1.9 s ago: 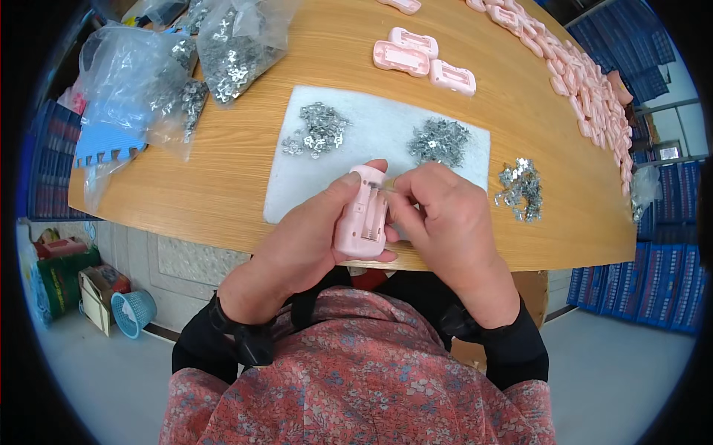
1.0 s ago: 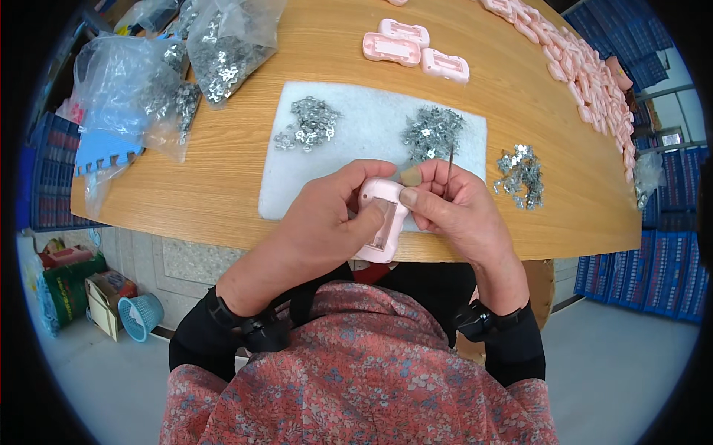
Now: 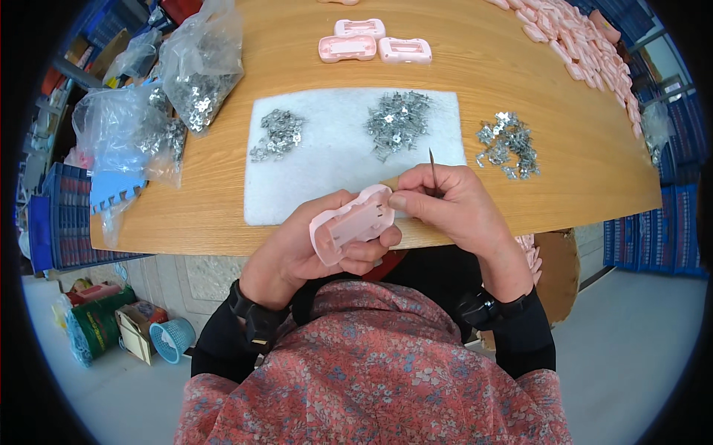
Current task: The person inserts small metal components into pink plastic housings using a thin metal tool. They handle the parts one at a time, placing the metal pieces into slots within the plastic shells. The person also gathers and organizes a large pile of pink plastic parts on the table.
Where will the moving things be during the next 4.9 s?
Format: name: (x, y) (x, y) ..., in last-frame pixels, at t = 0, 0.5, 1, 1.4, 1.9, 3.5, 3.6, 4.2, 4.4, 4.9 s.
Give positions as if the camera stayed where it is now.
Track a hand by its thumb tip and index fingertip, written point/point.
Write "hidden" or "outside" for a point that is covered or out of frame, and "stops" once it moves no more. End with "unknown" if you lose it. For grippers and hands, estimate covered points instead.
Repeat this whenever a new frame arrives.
pink plastic housing: (352, 225) (424, 262) hidden hidden hidden hidden hidden hidden hidden hidden
pink plastic housing: (348, 48) (348, 48) (348, 48) (354, 45) (345, 33) (387, 182) (395, 179) (400, 194) (400, 197) (401, 205)
thin metal tool: (433, 174) (503, 234) hidden hidden hidden hidden (463, 231) (481, 192) (470, 194) (421, 186)
small metal battery contact: hidden hidden hidden hidden hidden (430, 207) (430, 205) (435, 192) (427, 180) (408, 180)
left hand: (359, 194)/(390, 206) (434, 221)/(467, 253) (436, 138)/(439, 127) (356, 51)/(350, 26) (362, 44)/(361, 37) (378, 135)/(409, 144) (397, 142)/(407, 139) (383, 136)/(430, 150) (385, 137)/(430, 155) (389, 148)/(427, 168)
right hand: (393, 201)/(390, 191) (457, 249)/(451, 234) (556, 282)/(552, 282) (565, 250)/(564, 243) (487, 165)/(490, 159) (437, 210)/(439, 202) (425, 229)/(428, 220) (443, 194)/(440, 189) (437, 186)/(438, 182) (422, 187)/(431, 178)

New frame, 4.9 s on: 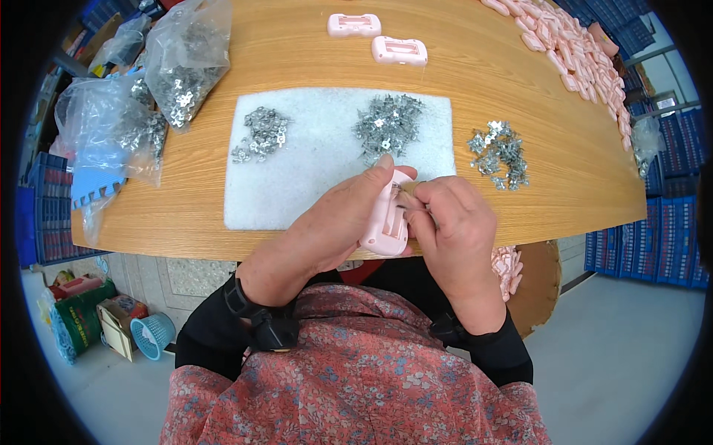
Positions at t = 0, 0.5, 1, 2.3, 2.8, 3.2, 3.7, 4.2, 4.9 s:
pink plastic housing: (388, 214) (393, 218) (412, 237) (373, 253) (295, 223) (295, 199) (326, 186) (324, 186) (336, 205)
thin metal tool: (410, 197) (445, 195) (480, 193) (452, 248) (382, 174) (400, 187) (432, 175) (423, 179) (386, 176)
small metal spring contact: hidden hidden hidden hidden hidden hidden (373, 185) (370, 181) (357, 180)
left hand: (379, 154)/(416, 176) (385, 167)/(411, 173) (400, 207)/(424, 181) (390, 216)/(410, 198) (309, 178)/(351, 184) (304, 154)/(353, 157) (366, 177)/(368, 141) (361, 172)/(357, 141) (336, 154)/(378, 173)
right hand: (412, 198)/(421, 189) (419, 192)/(417, 187) (431, 203)/(427, 194) (407, 262)/(407, 232) (383, 177)/(383, 164) (391, 182)/(386, 168) (384, 188)/(379, 179) (379, 184)/(376, 181) (373, 185)/(375, 175)

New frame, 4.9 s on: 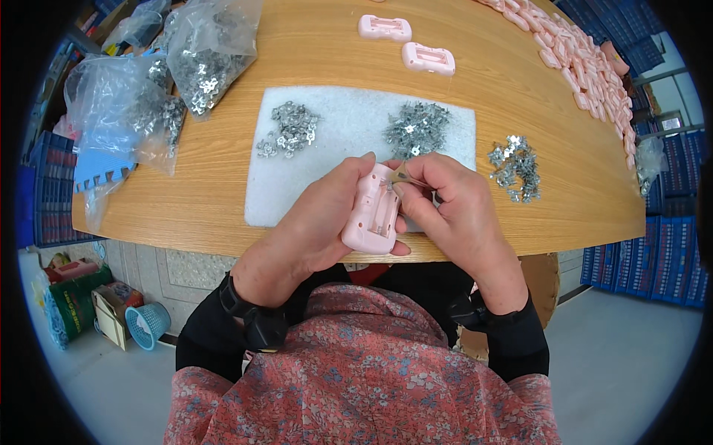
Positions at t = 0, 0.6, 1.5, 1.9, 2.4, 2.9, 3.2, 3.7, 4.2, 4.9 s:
pink plastic housing: (373, 209) (377, 216) (373, 219) (373, 219) (407, 211) (403, 200) (403, 215) (383, 205) (379, 219) (310, 217)
thin metal tool: (417, 182) (437, 185) (435, 162) hidden hidden hidden (478, 188) (465, 205) (481, 197) (390, 140)
left hand: (367, 157)/(406, 179) (381, 164)/(408, 183) (373, 158)/(407, 192) (377, 156)/(415, 185) (396, 199)/(409, 168) (377, 171)/(387, 143) (393, 194)/(412, 159) (405, 173)/(426, 175) (397, 192)/(421, 190) (292, 185)/(330, 161)
right hand: (404, 191)/(406, 181) (412, 193)/(417, 189) (391, 186)/(394, 184) (395, 188)/(388, 185) (428, 185)/(426, 173) (434, 174)/(433, 160) (429, 193)/(430, 182) (428, 196)/(431, 169) (435, 205)/(436, 197) (447, 179)/(454, 165)

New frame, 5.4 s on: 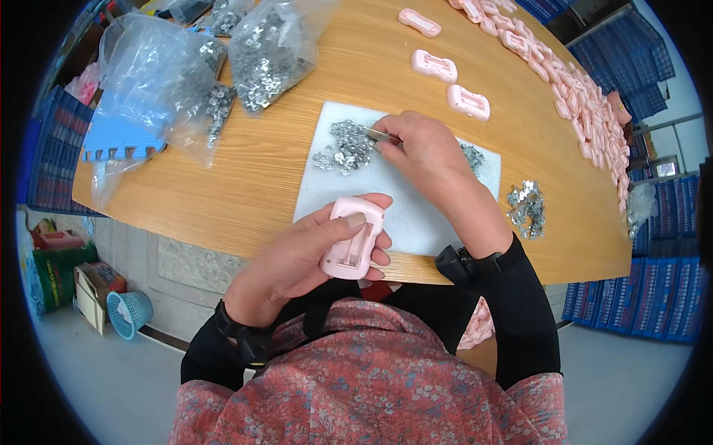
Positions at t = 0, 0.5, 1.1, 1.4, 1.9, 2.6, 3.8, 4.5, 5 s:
pink plastic housing: (352, 238) (356, 238) (353, 226) (368, 224) (375, 229) (392, 237) (393, 244) (419, 255) (439, 281)
thin metal tool: (381, 135) (374, 133) (404, 133) (413, 175) (426, 200) hidden (460, 222) (482, 227) (503, 260)
left hand: (357, 217)/(383, 205) (368, 226)/(388, 203) (340, 188)/(381, 184) (348, 177)/(392, 179) (366, 185)/(403, 187) (389, 195)/(417, 196) (405, 209)/(435, 229) (432, 218)/(462, 244) (458, 250)/(480, 277)
right hand: (386, 144)/(386, 134) (386, 146)/(383, 138) (397, 155)/(404, 153) (393, 201)/(389, 198) (405, 219)/(404, 199) (419, 210)/(416, 201) (434, 226)/(431, 219) (452, 241)/(445, 234) (474, 270)/(462, 259)

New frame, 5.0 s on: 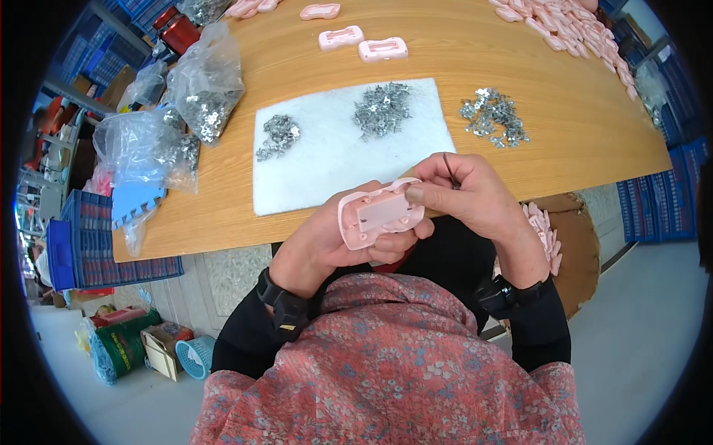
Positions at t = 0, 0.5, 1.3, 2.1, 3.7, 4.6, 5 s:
pink plastic housing: (381, 214) (561, 253) hidden hidden hidden hidden hidden
pink plastic housing: (341, 38) (341, 38) (332, 41) (374, 145) (404, 186) (416, 190) (376, 168)
thin metal tool: (450, 170) hidden hidden hidden (421, 154) (452, 146) (439, 179)
left hand: (389, 177)/(426, 196) (407, 169)/(425, 175) (337, 50)/(331, 29) (402, 132)/(404, 122) (385, 135)/(426, 158) (397, 165)/(413, 147) (385, 135)/(411, 144)
right hand: (410, 189)/(405, 186) (570, 247)/(567, 247) (537, 183)/(539, 178) (484, 145)/(489, 137) (421, 162)/(425, 152) (424, 156)/(424, 156) (415, 172)/(410, 158)

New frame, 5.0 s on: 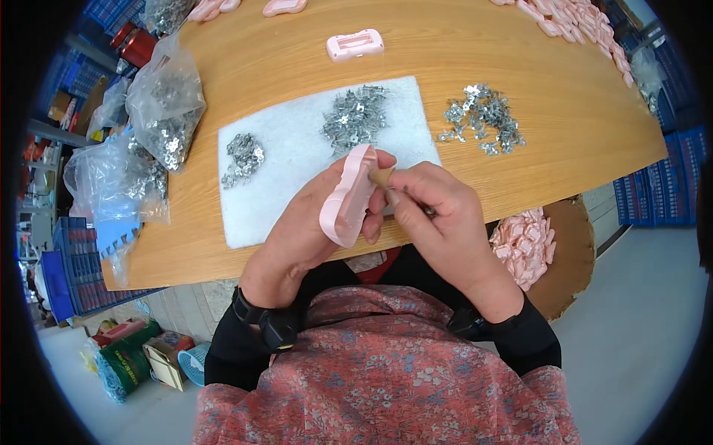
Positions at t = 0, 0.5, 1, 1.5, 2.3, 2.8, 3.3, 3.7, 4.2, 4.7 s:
pink plastic housing: (350, 196) (393, 190) (341, 231) (317, 195) (335, 173) (344, 192) (359, 205) (372, 210) (349, 202) (339, 201)
thin metal tool: (423, 208) (448, 229) (430, 159) (414, 111) (411, 150) (406, 162) (369, 170) (416, 148) (439, 149) (426, 179)
small metal spring contact: hidden hidden hidden (400, 133) (373, 170) (368, 163) (356, 181) (374, 191) hidden hidden
left hand: (356, 162)/(390, 164) (370, 189)/(385, 164) (353, 217)/(387, 198) (327, 185)/(344, 158) (361, 169)/(356, 133) (311, 149)/(366, 147) (337, 162)/(383, 174) (349, 176)/(369, 160) (348, 174)/(378, 170) (337, 168)/(380, 170)
right hand: (395, 200)/(388, 185) (401, 230)/(411, 200) (389, 198)/(394, 182) (408, 132)/(414, 130) (384, 172)/(387, 169) (375, 165)/(376, 162) (367, 179)/(369, 163) (379, 176)/(379, 175) (394, 164)/(391, 154) (386, 184)/(392, 177)

